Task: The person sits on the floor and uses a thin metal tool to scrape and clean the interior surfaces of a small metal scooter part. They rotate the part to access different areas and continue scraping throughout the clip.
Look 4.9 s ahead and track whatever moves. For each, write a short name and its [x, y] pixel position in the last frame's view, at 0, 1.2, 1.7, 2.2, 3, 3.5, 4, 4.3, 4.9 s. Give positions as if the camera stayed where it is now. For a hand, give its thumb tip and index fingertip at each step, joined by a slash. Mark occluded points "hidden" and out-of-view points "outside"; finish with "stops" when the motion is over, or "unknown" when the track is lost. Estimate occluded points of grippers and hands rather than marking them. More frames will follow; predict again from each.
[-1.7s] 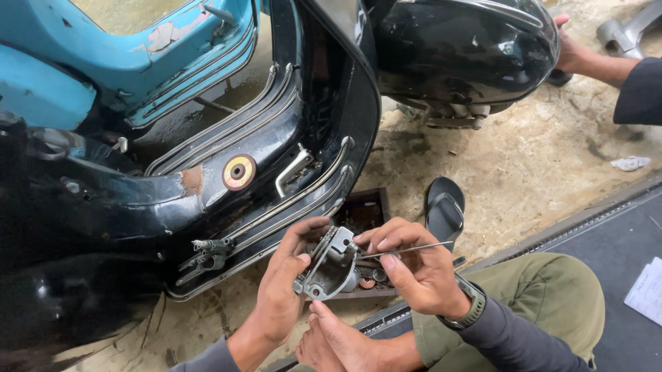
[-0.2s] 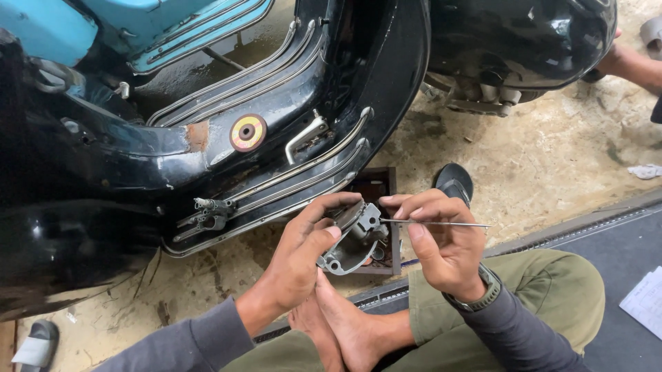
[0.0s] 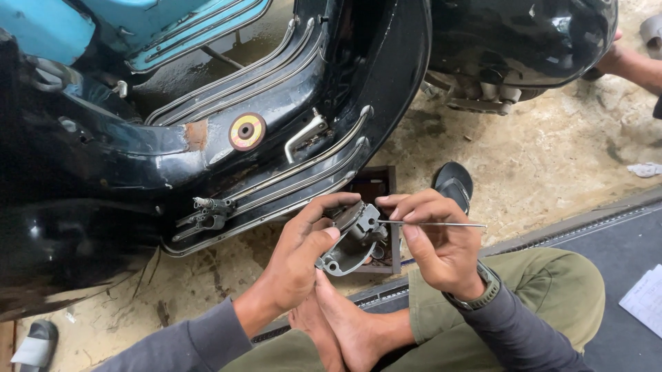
small grey metal scooter part: [351, 241] [346, 244] [348, 240] [347, 250] [351, 262] [357, 252] [345, 242] [346, 243] [351, 238]
thin metal scraping rod: [430, 223] [422, 232] [423, 231] [417, 236] [424, 241] [424, 232] [408, 222] [409, 222] [417, 217]
left hand: [333, 233]/[359, 200] [325, 238]/[358, 206] [326, 211]/[359, 204] [332, 230]/[349, 204] [340, 250]/[356, 221] [349, 256]/[347, 208] [339, 243]/[343, 203] [339, 241]/[343, 202] [349, 250]/[347, 200]
right hand: [408, 227]/[409, 222] [404, 235]/[394, 229] [399, 231]/[391, 228] [392, 239]/[386, 235] [405, 245]/[394, 238] [408, 235]/[395, 229] [394, 226]/[382, 221] [395, 225]/[384, 222] [412, 218]/[390, 211]

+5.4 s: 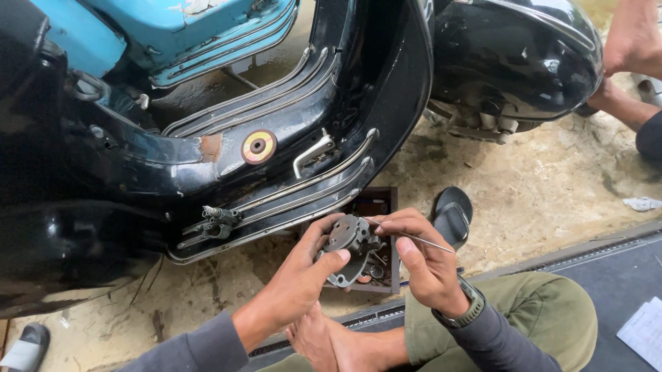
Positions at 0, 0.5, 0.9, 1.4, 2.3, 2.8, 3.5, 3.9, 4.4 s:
small grey metal scooter part: [346, 249] [336, 243] [337, 243] [337, 243] [338, 243] [336, 245] [343, 245] [351, 246] [364, 246]
thin metal scraping rod: [413, 237] [407, 234] [404, 232] [405, 233] [405, 236] [403, 238] [406, 238] [420, 239] [437, 238]
left hand: [344, 252]/[349, 218] [339, 246]/[329, 219] [340, 245]/[331, 218] [342, 248]/[334, 216] [341, 248]/[331, 219] [338, 252]/[328, 222] [344, 246]/[337, 218] [344, 232]/[345, 215] [362, 245]/[360, 207]
right hand: [404, 238]/[382, 230] [400, 241]/[382, 227] [398, 239]/[380, 225] [398, 240]/[380, 228] [394, 242]/[376, 230] [390, 245]/[372, 232] [393, 245]/[377, 229] [415, 239]/[393, 233] [430, 236]/[409, 227]

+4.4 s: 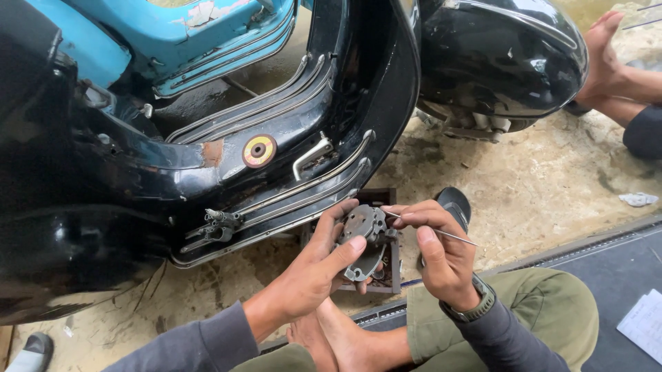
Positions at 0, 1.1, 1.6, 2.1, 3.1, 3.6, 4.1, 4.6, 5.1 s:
small grey metal scooter part: [362, 241] [339, 244] [343, 246] [345, 251] [345, 253] [349, 252] [347, 251] [343, 252] [340, 257]
thin metal scraping rod: [431, 229] [408, 225] [408, 228] [411, 229] [409, 227] [413, 226] [408, 224] stops
left hand: [359, 239]/[358, 204] [344, 241]/[345, 218] [344, 245]/[345, 217] [341, 234]/[350, 222] [339, 232]/[352, 221] [345, 229]/[358, 222] [340, 233]/[352, 223] [338, 232]/[350, 225] [335, 235]/[347, 230]
right hand: [425, 228]/[404, 220] [397, 225]/[380, 222] [400, 229]/[382, 224] [402, 230]/[384, 225] [400, 228]/[382, 224] stops

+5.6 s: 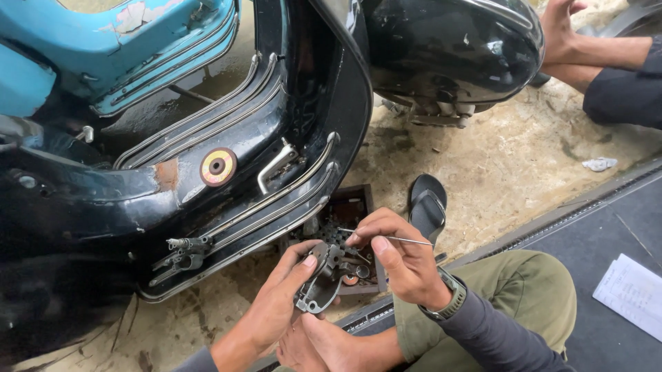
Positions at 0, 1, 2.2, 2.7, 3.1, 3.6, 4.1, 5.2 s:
small grey metal scooter part: [320, 277] [322, 273] [333, 254] [334, 263] [331, 266] [331, 269] [330, 273] [323, 282]
thin metal scraping rod: [385, 237] [387, 235] [397, 233] [406, 242] [403, 243] [398, 251] [397, 258] [391, 252]
left hand: [314, 255]/[326, 247] [312, 254]/[327, 242] [315, 238]/[320, 221] [319, 246]/[330, 230] [317, 246]/[332, 233] [318, 249]/[333, 235] [319, 254]/[333, 240] [314, 261]/[329, 247]
right hand: [377, 240]/[359, 235] [381, 236]/[359, 234] [386, 232]/[372, 226] [398, 243]/[390, 234] [387, 245]/[379, 242] [384, 252]/[376, 247] [381, 256]/[373, 257] [378, 253]/[371, 252]

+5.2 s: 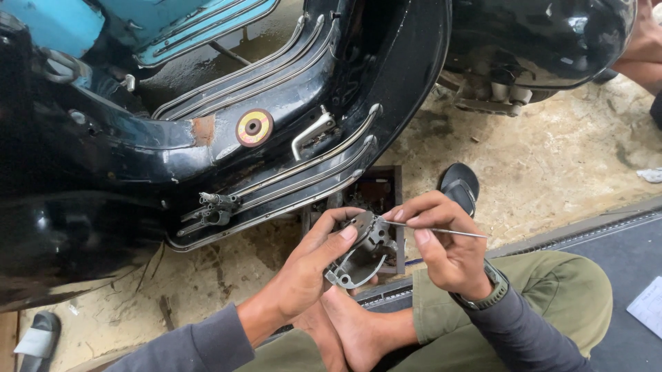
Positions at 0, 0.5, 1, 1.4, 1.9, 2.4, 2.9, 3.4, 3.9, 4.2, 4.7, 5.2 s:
left hand: [354, 228]/[365, 217] [352, 228]/[366, 219] [352, 235]/[365, 219] [350, 239]/[365, 219] [348, 247]/[364, 214] [353, 231]/[367, 216] [353, 234]/[364, 220] [350, 236]/[364, 221] [347, 247]/[361, 221] [346, 230]/[359, 221] [344, 249]/[359, 223] [345, 248]/[359, 223]

